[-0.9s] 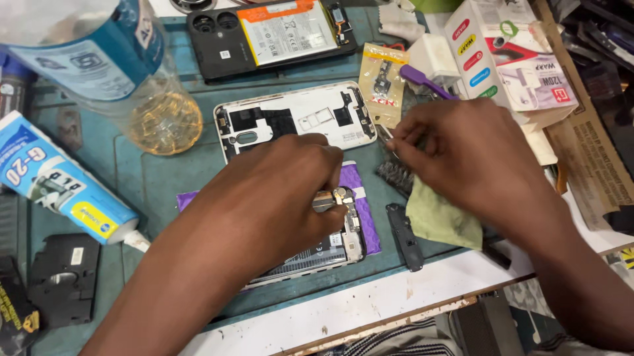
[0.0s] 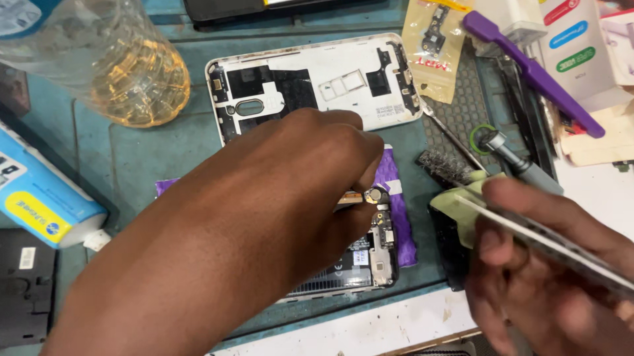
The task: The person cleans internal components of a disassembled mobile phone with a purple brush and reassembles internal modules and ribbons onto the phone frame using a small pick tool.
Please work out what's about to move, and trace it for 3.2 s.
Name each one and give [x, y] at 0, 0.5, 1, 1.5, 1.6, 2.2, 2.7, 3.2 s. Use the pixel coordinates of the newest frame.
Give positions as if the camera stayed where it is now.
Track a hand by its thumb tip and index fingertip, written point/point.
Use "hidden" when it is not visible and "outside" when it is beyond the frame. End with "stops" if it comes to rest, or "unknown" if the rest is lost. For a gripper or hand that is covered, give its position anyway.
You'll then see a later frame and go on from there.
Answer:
thin silver metal pick tool: [545, 240] [490, 289] [495, 293] [485, 278] [483, 276] [478, 276] [472, 285] [416, 302]
left hand: [367, 223]/[350, 185] [366, 192]/[343, 201] [344, 197]/[347, 197] [361, 202]/[346, 203] [360, 204]/[345, 202] [344, 208]/[339, 205] [341, 205]/[335, 213] [338, 206]/[335, 214]
right hand: [536, 281]/[501, 224] [444, 264]/[446, 267] [444, 279]/[448, 284] [445, 268]/[436, 259] [445, 269]/[439, 259] [442, 270]/[439, 259] [442, 255]/[440, 264] [437, 323]/[411, 269]

